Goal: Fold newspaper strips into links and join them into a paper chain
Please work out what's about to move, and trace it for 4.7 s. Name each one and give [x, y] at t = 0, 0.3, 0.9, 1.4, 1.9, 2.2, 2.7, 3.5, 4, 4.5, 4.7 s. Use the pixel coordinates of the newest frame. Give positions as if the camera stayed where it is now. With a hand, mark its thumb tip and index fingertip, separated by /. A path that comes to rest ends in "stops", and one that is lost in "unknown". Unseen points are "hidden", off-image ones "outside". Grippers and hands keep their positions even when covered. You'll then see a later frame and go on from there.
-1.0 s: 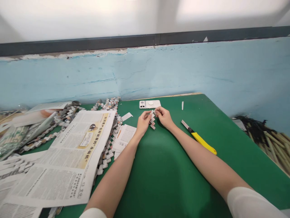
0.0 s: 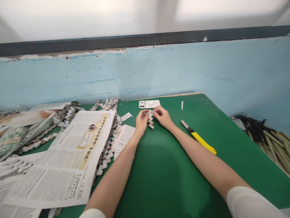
right hand: [153, 112]/[155, 114] [152, 112]/[154, 115] [151, 113]/[153, 114] [150, 114]/[153, 120] [151, 115]/[153, 119] [151, 114]/[153, 119] [151, 114]/[153, 119] [151, 115]/[149, 112] [151, 114]/[151, 113] [152, 113]/[152, 111] [152, 112]/[153, 111]

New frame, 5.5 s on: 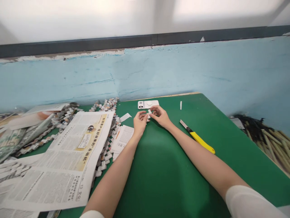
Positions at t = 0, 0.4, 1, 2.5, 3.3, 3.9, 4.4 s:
left hand: [150, 113]/[146, 113] [148, 114]/[145, 113] [148, 114]/[145, 113] [154, 117]/[153, 118] [149, 113]/[146, 113] stops

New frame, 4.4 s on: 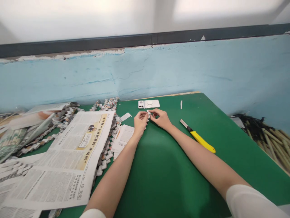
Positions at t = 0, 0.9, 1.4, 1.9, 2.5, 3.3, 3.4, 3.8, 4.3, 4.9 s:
short zigzag paper chain: [148, 119] [149, 121] [149, 121] [149, 121] [147, 125] stops
cut newspaper strip: [123, 137] [123, 137] [123, 137] [125, 127] [127, 126] [150, 109] [150, 109] [153, 113] [151, 113] [150, 115]
left hand: [149, 114]/[147, 114] [141, 124]/[139, 121] [130, 137]/[120, 124] [122, 130]/[120, 127] [121, 129]/[118, 117] [149, 111]/[145, 110] [149, 112]/[146, 111] [148, 116]/[146, 113] [142, 112]/[145, 113] [150, 113]/[148, 112]
right hand: [151, 116]/[148, 112] [150, 116]/[148, 113] [149, 115]/[148, 113] [149, 115]/[148, 113] [152, 113]/[149, 114] [155, 107]/[154, 109] [156, 107]/[155, 110] [159, 109]/[157, 109] [158, 109]/[157, 110] [156, 107]/[154, 110]

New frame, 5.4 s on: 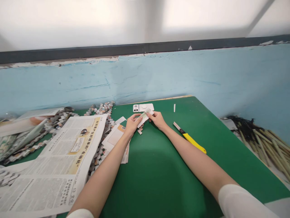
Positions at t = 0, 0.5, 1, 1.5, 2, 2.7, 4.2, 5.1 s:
cut newspaper strip: [144, 118] [144, 118] [144, 118] [145, 118] [147, 115] [150, 116] [143, 113] [143, 118]
left hand: [144, 117]/[142, 115] [144, 117]/[142, 116] [143, 115]/[143, 117] [143, 116]/[143, 117] [143, 116]/[144, 119] [145, 117]/[147, 122] [141, 115]/[138, 115] [137, 115]/[144, 117]

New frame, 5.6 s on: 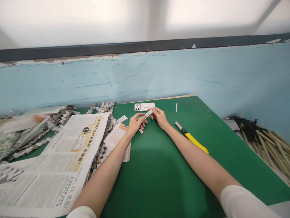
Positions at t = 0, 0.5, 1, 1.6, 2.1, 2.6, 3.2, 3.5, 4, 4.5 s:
cut newspaper strip: [146, 116] [146, 116] [146, 116] [146, 115] [148, 113] [152, 114] [147, 115] [146, 113] [146, 115] [147, 115]
left hand: [147, 116]/[145, 115] [146, 116]/[145, 115] [148, 117]/[147, 117] [148, 117]/[147, 121] [147, 116]/[147, 122] [148, 118]/[148, 124] [145, 115]/[146, 120] [143, 114]/[143, 113] [142, 116]/[144, 115] [147, 116]/[147, 117]
right hand: [153, 109]/[149, 110] [150, 111]/[149, 117] [149, 112]/[150, 119] [149, 112]/[151, 119] [154, 108]/[153, 115] [147, 114]/[146, 116] [153, 108]/[151, 110] [152, 110]/[150, 109] [154, 111]/[152, 112] [153, 111]/[151, 112]

